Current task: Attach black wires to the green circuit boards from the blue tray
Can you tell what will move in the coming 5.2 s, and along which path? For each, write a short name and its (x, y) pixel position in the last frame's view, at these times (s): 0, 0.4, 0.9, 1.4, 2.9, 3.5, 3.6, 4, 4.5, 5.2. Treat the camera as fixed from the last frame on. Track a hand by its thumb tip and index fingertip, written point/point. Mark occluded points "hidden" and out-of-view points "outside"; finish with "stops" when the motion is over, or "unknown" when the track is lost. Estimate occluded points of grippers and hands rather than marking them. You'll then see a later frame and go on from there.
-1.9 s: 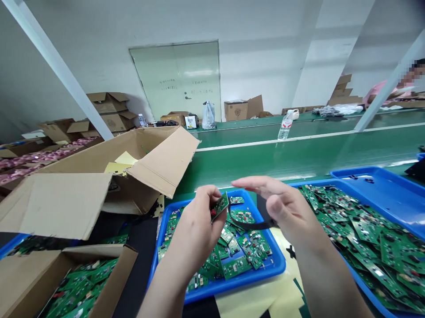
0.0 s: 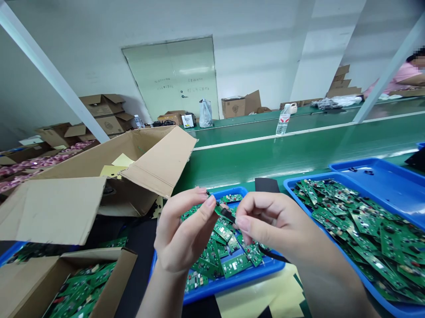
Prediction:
green circuit board: (220, 211) (229, 215) (230, 213) (233, 204) (225, 206) (225, 218) (226, 216) (264, 191) hidden hidden
black foam strip: (264, 251) (274, 250) (236, 214) (241, 207) (249, 201) (247, 208) (247, 206) (281, 185) (266, 201) (246, 222)
left hand: (212, 205)/(219, 202) (221, 211)/(230, 205) (224, 212)/(231, 199) (240, 221)/(236, 189) (211, 196)/(212, 179) (211, 202)/(217, 201) (212, 200)/(217, 199) (220, 195)/(218, 189) (208, 221)/(214, 211) (210, 230)/(199, 217)
right hand: (232, 221)/(239, 234) (239, 225)/(248, 233) (235, 219)/(242, 225) (237, 205)/(236, 177) (241, 219)/(244, 194) (238, 220)/(236, 199) (239, 216)/(238, 196) (277, 192)/(275, 178) (349, 195)/(352, 186) (236, 216)/(231, 217)

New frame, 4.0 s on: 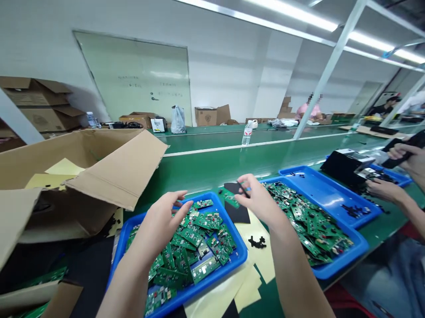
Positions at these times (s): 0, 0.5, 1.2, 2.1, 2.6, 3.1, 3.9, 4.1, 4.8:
black foam strip: (244, 190) (232, 205) (216, 227) (210, 230) (218, 226) (212, 222) (213, 230) (211, 242) (210, 229)
green circuit board: hidden hidden hidden (200, 221) (207, 208) (197, 212) (202, 213) (202, 216) (195, 228)
left hand: (191, 203)/(189, 197) (178, 233)/(185, 222) (180, 242)/(169, 230) (191, 226)/(198, 225) (212, 211)/(210, 202) (215, 210)/(212, 210) (219, 212)/(214, 218) (218, 216)/(213, 221) (211, 214)/(206, 220)
right hand: (241, 197)/(240, 184) (291, 196)/(292, 189) (207, 223)/(201, 225) (208, 217)/(211, 215) (217, 211)/(219, 210) (217, 213)/(214, 208) (221, 211)/(217, 210) (220, 213)/(217, 212) (215, 215)/(209, 217)

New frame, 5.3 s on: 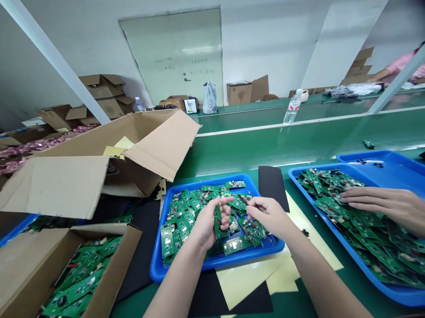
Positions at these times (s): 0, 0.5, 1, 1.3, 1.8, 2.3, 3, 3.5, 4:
black foam strip: (244, 201) (233, 210) (244, 213) (246, 220) (234, 214) stops
green circuit board: (220, 222) (223, 230) (221, 217) (221, 220) (227, 225) stops
left hand: (223, 197)/(234, 199) (220, 202)/(227, 197) (220, 202)/(225, 193) (223, 206)/(231, 198) (229, 214)/(239, 204) (231, 213)/(242, 206) (232, 214)/(241, 206) (232, 214)/(242, 208) (233, 213)/(243, 210)
right hand: (245, 208)/(250, 217) (223, 225)/(227, 216) (240, 203)/(240, 213) (241, 206)/(241, 216) (241, 220)/(242, 231) (241, 220)/(244, 233) stops

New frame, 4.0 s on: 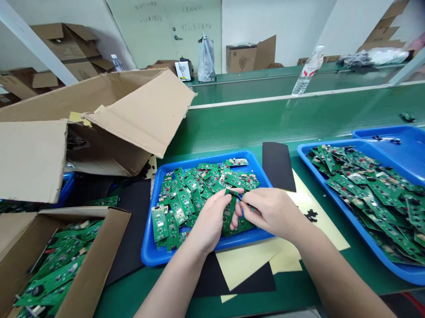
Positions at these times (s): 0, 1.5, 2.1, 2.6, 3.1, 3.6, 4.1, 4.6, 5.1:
black foam strip: (236, 195) (242, 193) (233, 181) (238, 179) (266, 233) (276, 231) (282, 233) (285, 240) (275, 230)
green circuit board: (229, 210) (240, 202) (233, 213) (235, 195) (235, 196) (238, 198) (240, 205) (246, 209) (250, 213)
left hand: (235, 194)/(245, 190) (243, 198)/(245, 217) (241, 197)/(250, 210) (241, 202)/(239, 187) (231, 197)/(236, 189) (233, 199)/(235, 190) (242, 212)/(238, 195) (256, 228)/(251, 201) (250, 221)/(248, 197)
right hand: (244, 202)/(248, 215) (252, 188)/(243, 173) (244, 192)/(237, 193) (250, 191)/(243, 183) (247, 205)/(246, 204) (255, 209)/(235, 192) (251, 213)/(237, 196) (252, 205)/(252, 191) (258, 200)/(254, 201)

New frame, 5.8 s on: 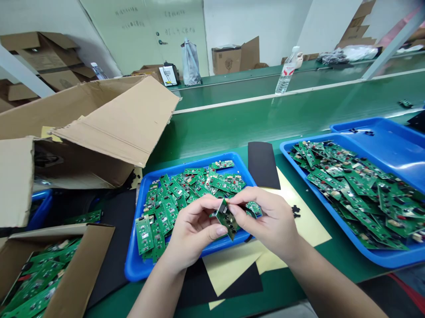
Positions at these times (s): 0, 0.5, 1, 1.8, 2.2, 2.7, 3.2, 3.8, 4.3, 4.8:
black foam strip: (230, 212) (235, 210) (234, 202) (250, 228) (255, 233) (263, 244) (229, 204) hidden hidden (232, 205)
green circuit board: (226, 218) (227, 228) (227, 226) (219, 207) (223, 210) (224, 213) (228, 217) (226, 220) (227, 218) (214, 209)
left hand: (229, 230)/(226, 210) (227, 235)/(232, 218) (235, 228)/(233, 213) (209, 210)/(220, 204) (221, 214)/(220, 203) (228, 225)/(224, 205) (228, 226)/(227, 194) (223, 215)/(229, 204) (220, 213)/(227, 202) (205, 199)/(202, 186)
right hand: (233, 205)/(230, 209) (242, 204)/(230, 213) (243, 194)/(224, 188) (231, 217)/(220, 198) (230, 216)/(218, 200) (229, 217)/(222, 193) (233, 214)/(219, 195) (228, 211)/(211, 190) (236, 204)/(217, 186) (227, 218)/(219, 182)

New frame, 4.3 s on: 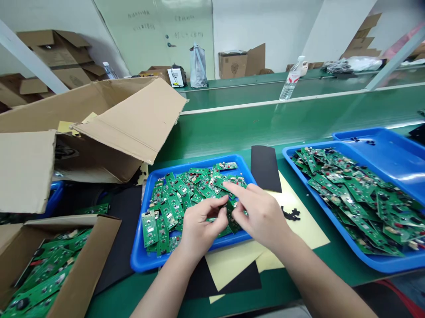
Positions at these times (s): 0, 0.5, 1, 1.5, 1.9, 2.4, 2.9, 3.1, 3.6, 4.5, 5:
black foam strip: hidden (236, 203) (232, 198) hidden hidden hidden (230, 183) (232, 183) (219, 188) (220, 198) (215, 189)
green circuit board: (231, 215) (220, 206) (216, 201) (229, 185) (346, 165) hidden hidden hidden hidden hidden hidden
left hand: (224, 210)/(231, 200) (211, 196)/(208, 184) (206, 192)/(207, 191) (211, 189)/(207, 181) (200, 186)/(202, 183) (198, 191)/(201, 189) (202, 193)/(205, 189) (211, 196)/(210, 179) (202, 192)/(210, 185) (219, 203)/(216, 210) (215, 197)/(216, 200)
right hand: (240, 202)/(223, 184) (231, 214)/(225, 181) (228, 207)/(222, 180) (244, 186)/(242, 166) (342, 173)/(345, 160) (317, 166)/(310, 156) (223, 187)/(226, 185) (222, 186)/(226, 186) (216, 197)/(217, 178) (228, 192)/(216, 176) (216, 197)/(215, 196)

